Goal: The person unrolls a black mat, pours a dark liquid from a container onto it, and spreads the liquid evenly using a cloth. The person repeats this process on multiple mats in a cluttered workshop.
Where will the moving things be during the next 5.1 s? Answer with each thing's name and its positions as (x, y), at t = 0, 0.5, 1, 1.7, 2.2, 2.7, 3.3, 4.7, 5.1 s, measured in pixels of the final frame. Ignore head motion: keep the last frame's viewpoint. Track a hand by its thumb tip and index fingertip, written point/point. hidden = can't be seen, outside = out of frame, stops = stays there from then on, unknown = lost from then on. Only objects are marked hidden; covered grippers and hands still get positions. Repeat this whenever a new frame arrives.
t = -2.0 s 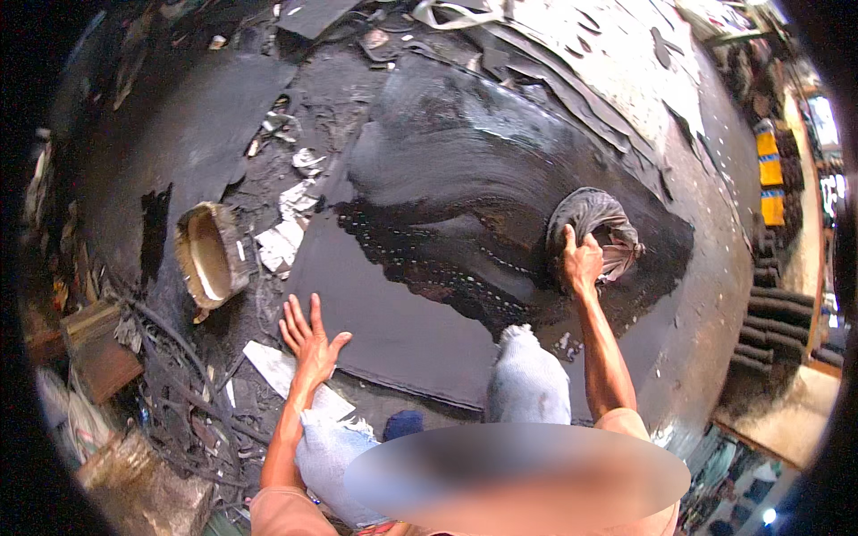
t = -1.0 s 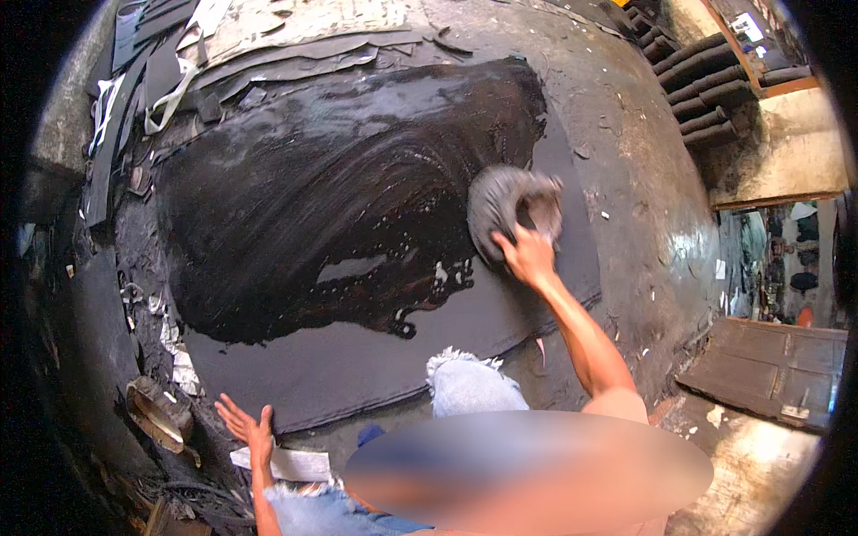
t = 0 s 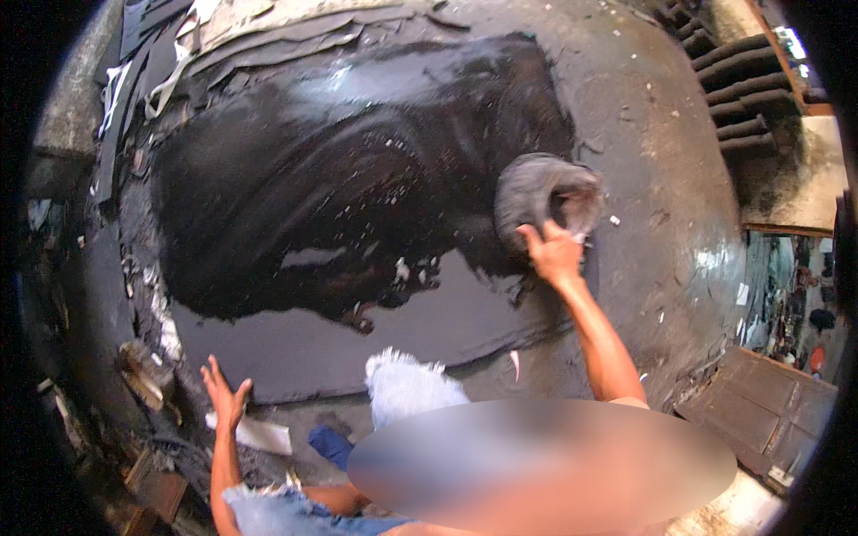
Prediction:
gray bundled cloth: (547, 201) (387, 146) (566, 238) (554, 268) (391, 302) (354, 220) (231, 260) (491, 314) (241, 309)
left hand: (248, 385)/(210, 357) (250, 374)/(210, 347) (252, 371)/(215, 346) (247, 388)/(210, 355) (239, 389)/(213, 362) (223, 392)/(209, 376) (311, 513)/(297, 508) (243, 477)/(232, 470) (205, 445)/(190, 436)
right hand: (523, 228)/(539, 222) (341, 159)/(365, 161) (527, 238)/(542, 250) (533, 296)/(553, 286) (391, 356)/(391, 334) (318, 254)/(349, 248) (230, 303)/(235, 287) (470, 337)/(492, 334) (242, 355)/(239, 348)

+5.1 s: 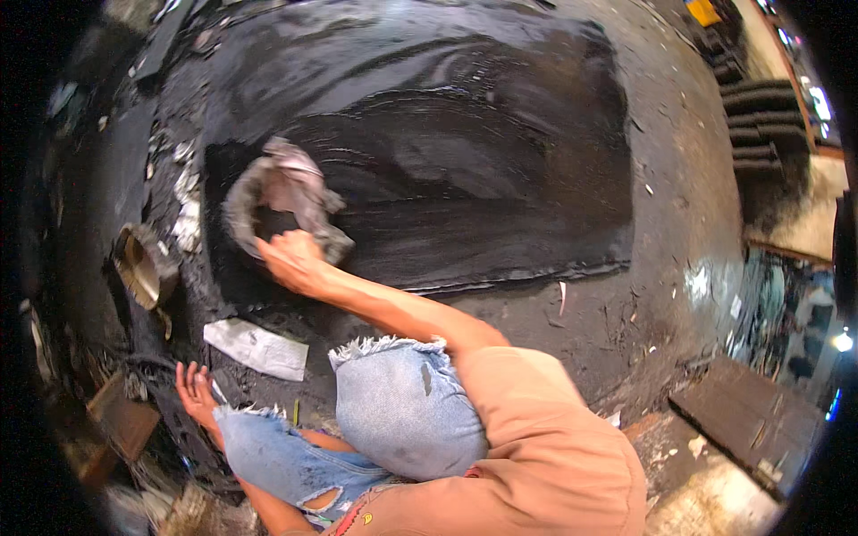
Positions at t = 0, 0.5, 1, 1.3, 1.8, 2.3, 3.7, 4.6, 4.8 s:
gray bundled cloth: (284, 204) (638, 220) (477, 151) (633, 237) (410, 52) (319, 66) (234, 271) (472, 31) (613, 115)
left hand: (196, 376)/(179, 364) (198, 407)/(183, 397) (194, 372)/(180, 360) (205, 383)/(190, 372) (253, 458)/(237, 451) (302, 489)/(288, 485) (201, 381)/(188, 376) (214, 322)/(215, 317) (212, 327)/(216, 323)
right hand: (272, 258)/(270, 250) (630, 199)/(636, 217) (456, 191)/(466, 188) (624, 219)/(630, 234) (373, 73)/(395, 65) (294, 95)/(316, 83) (252, 313)/(246, 302) (437, 36)/(455, 43) (586, 104)/(599, 115)

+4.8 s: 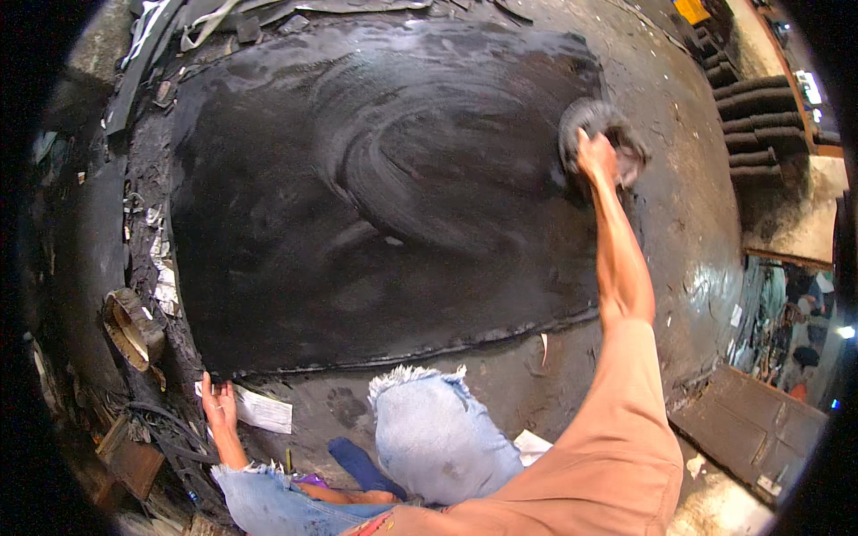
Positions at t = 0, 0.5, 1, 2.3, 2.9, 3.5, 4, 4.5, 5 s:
gray bundled cloth: (602, 142) (598, 379) (606, 383) (606, 383) (606, 383) (606, 383) (605, 365) (603, 351) (601, 335)
black rubber mat: (382, 194) (403, 191) (391, 193) hidden outside outside stops
left hand: (202, 379)/(206, 373) (199, 374)/(199, 371) (127, 352)/(132, 345) unknown
right hand: (571, 131)/(586, 141) (605, 372)/(616, 381) (596, 299)/(569, 304) unknown

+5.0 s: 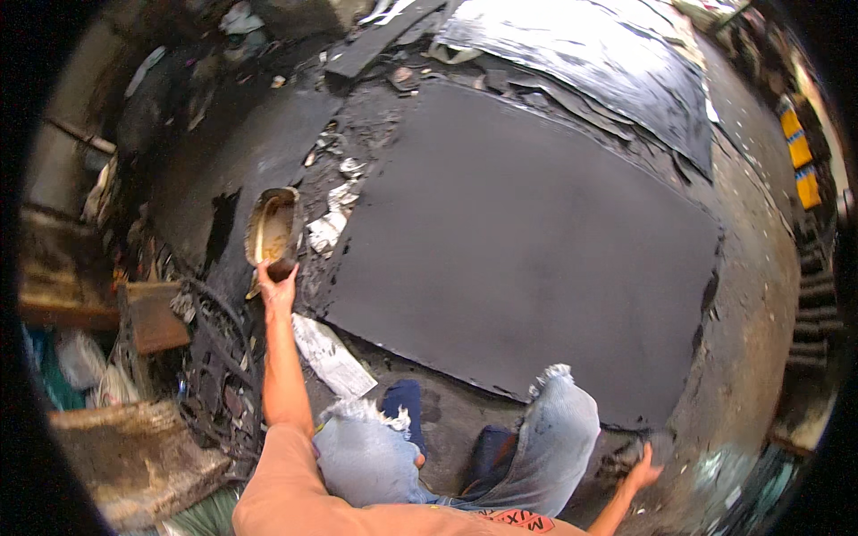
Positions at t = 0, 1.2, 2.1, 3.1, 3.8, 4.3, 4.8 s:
gray bundled cloth: (634, 454) (631, 341) (611, 236) (634, 250) (681, 225) (705, 225) (712, 238)
cut-open plastic container: (273, 230) (509, 207) (396, 196) (242, 286) (250, 280) stops
left hand: (263, 260)/(270, 253) (476, 217)/(460, 200) (361, 220)/(366, 216) (238, 315)/(249, 315) (285, 317)/(270, 308) (337, 323)/(332, 284) (341, 330)/(331, 288)
right hand: (648, 446)/(659, 454) (596, 343)/(633, 341) (578, 228)/(598, 229) (614, 242)/(623, 256) (658, 194)/(668, 208) (693, 219)/(701, 224) (694, 219)/(699, 232)

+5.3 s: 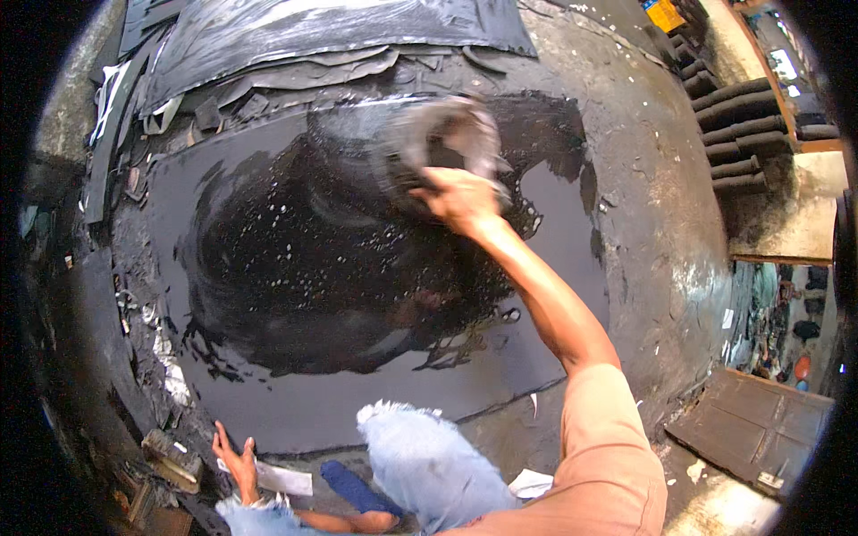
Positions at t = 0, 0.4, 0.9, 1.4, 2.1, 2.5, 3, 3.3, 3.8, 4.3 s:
gray bundled cloth: (445, 150) (584, 220) (266, 107) (362, 146) (195, 133) (273, 181) (377, 198) (353, 270) (311, 293) (588, 317)
left hand: (249, 445)/(216, 422) (252, 444)/(219, 423) (260, 434)/(227, 414) (260, 437)/(226, 420) (261, 432)/(228, 416) (262, 434)/(230, 421) (258, 431)/(224, 418) (261, 433)/(226, 420) (245, 438)/(221, 427) (238, 439)/(215, 426)
right hand: (418, 188)/(430, 174) (560, 213)/(575, 226) (223, 140)/(244, 130) (326, 168)/(354, 163) (178, 165)/(195, 149) (242, 206)/(267, 199) (346, 228)/(373, 222) (326, 298)/(350, 288) (298, 339)/(306, 324) (567, 317)/(580, 314)

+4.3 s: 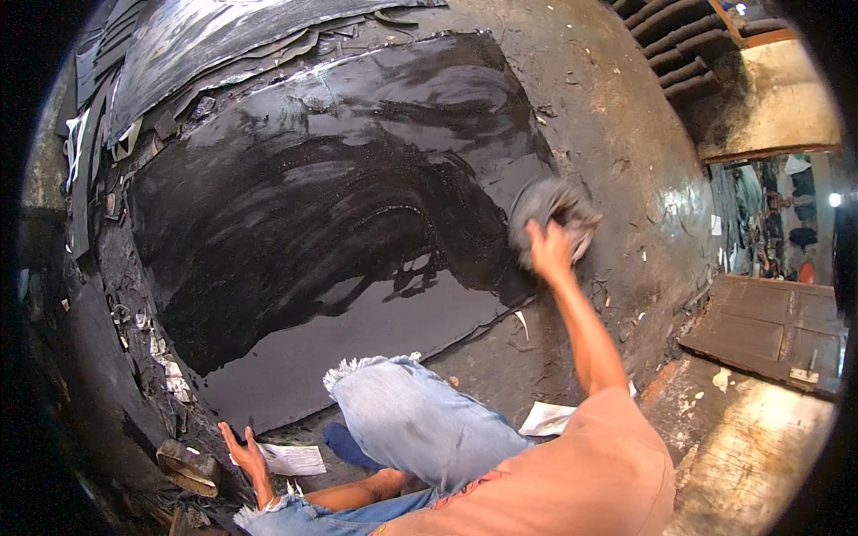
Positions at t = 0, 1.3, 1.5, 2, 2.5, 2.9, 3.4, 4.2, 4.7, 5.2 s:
gray bundled cloth: (554, 222) (542, 268) (589, 224) (307, 296) (428, 229) (268, 330) (215, 317) (222, 366) (200, 355) (574, 233)
left hand: (247, 431)/(222, 423) (227, 442)/(231, 435) (237, 423)/(237, 423) (197, 421)/(202, 421) (253, 516)/(247, 515) (194, 482)/(185, 478) (329, 522)/(316, 525) (352, 501)/(322, 506) (337, 497)/(312, 503) (324, 502)/(299, 506)
right hand: (531, 226)/(546, 224) (519, 297)/(541, 288) (572, 208)/(584, 214) (323, 350)/(301, 332) (396, 260)/(424, 263) (296, 379)/(272, 367) (232, 367)/(225, 350) (261, 405)/(239, 392) (222, 395)/(211, 384) (558, 222)/(571, 229)

